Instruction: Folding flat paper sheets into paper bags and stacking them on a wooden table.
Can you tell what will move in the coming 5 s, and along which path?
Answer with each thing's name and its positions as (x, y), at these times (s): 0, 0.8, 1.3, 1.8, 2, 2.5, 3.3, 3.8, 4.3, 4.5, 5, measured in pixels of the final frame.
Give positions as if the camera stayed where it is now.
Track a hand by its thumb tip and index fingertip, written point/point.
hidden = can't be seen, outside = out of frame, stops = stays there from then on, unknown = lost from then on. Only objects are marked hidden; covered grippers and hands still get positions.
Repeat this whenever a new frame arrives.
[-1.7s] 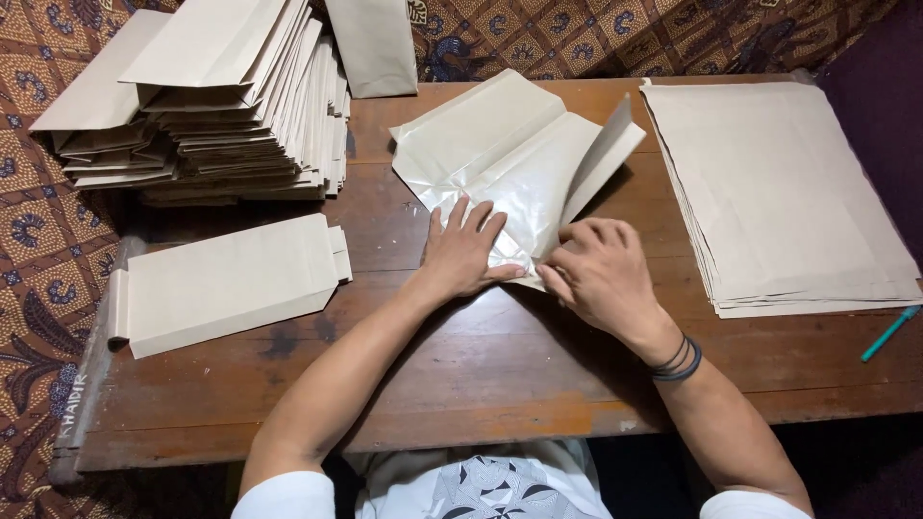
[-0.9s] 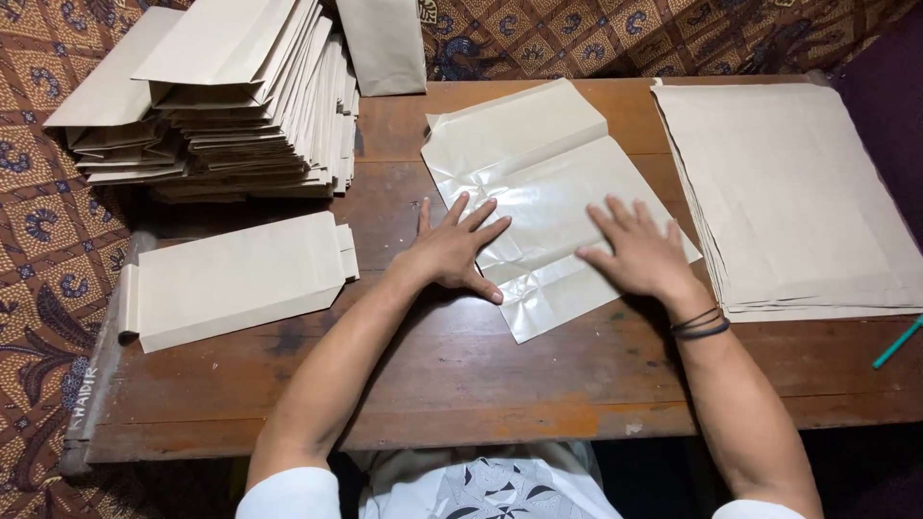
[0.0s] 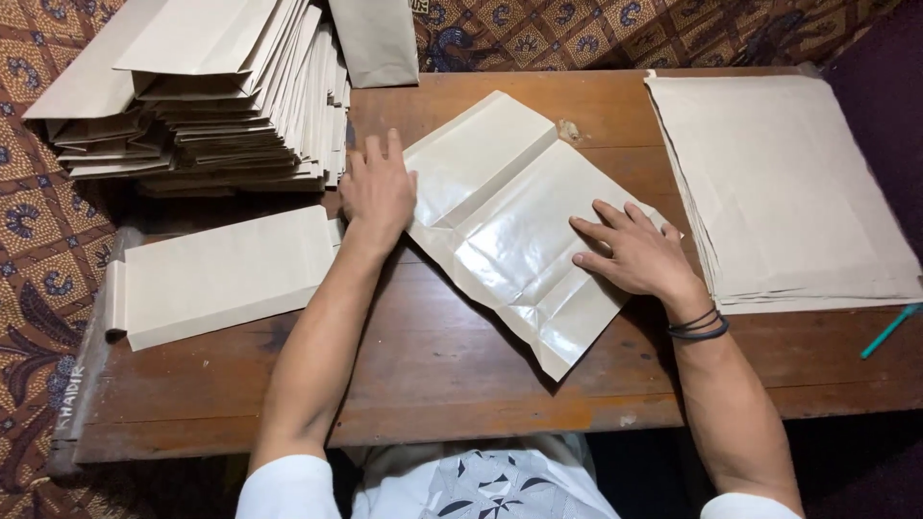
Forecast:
creased beige paper sheet: (529, 231) (762, 165) (629, 223) (626, 247) (611, 243) (619, 219) (536, 199) (508, 242) stops
left hand: (414, 179)/(394, 135) (678, 346)/(711, 349) (512, 330)/(550, 342) (525, 352)/(553, 364) (507, 312)/(527, 312) (489, 287)/(504, 292) (469, 289)/(485, 280) (509, 218)/(492, 178) (468, 189)/(438, 154) (466, 190)/(438, 154) (516, 199)/(497, 166)
right hand: (574, 256)/(574, 227) (561, 237)/(566, 203) (575, 223)/(584, 192) (600, 238)/(607, 213) (606, 212)/(615, 187) (633, 180)/(642, 157) (544, 253)/(549, 206) (508, 322)/(506, 268) (490, 259)/(494, 226) (483, 209)/(482, 176) (555, 173)/(573, 148)

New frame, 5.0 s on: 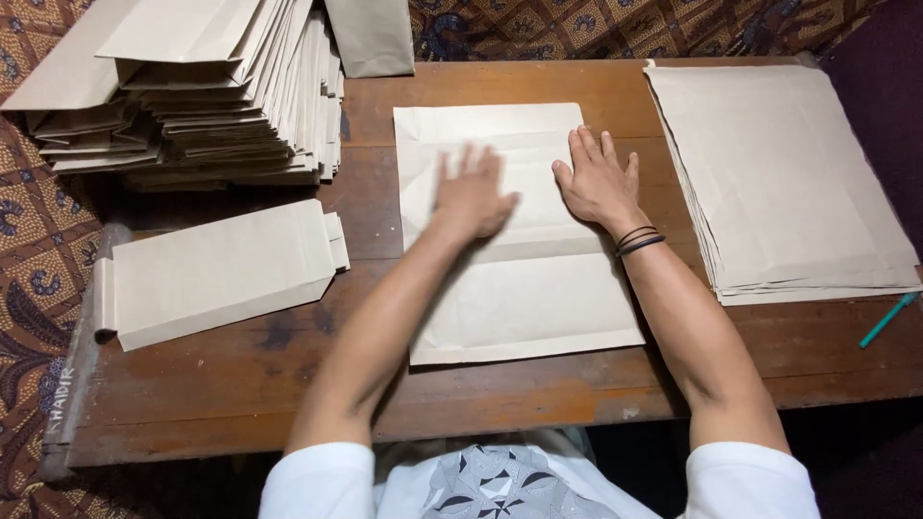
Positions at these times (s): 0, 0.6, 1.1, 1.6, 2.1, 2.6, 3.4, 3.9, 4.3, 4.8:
creased beige paper sheet: (513, 229) (514, 227) (505, 221) (506, 217) (529, 194) (534, 193) (531, 186) stops
left hand: (515, 189)/(495, 155) (458, 167)/(428, 134) (472, 207)/(457, 174) (493, 228)/(458, 174) (478, 304)/(485, 280) (463, 304)/(460, 301) (464, 296)/(456, 296) (457, 294)/(453, 294) stops
right hand: (555, 161)/(572, 135) (560, 159)/(580, 136) (478, 211)/(480, 178) (554, 191)/(568, 163) (583, 170)/(596, 147) (479, 321)/(488, 300) (631, 302)/(634, 269) (491, 289)/(500, 287) (478, 290)/(489, 289) (472, 292)/(487, 293)

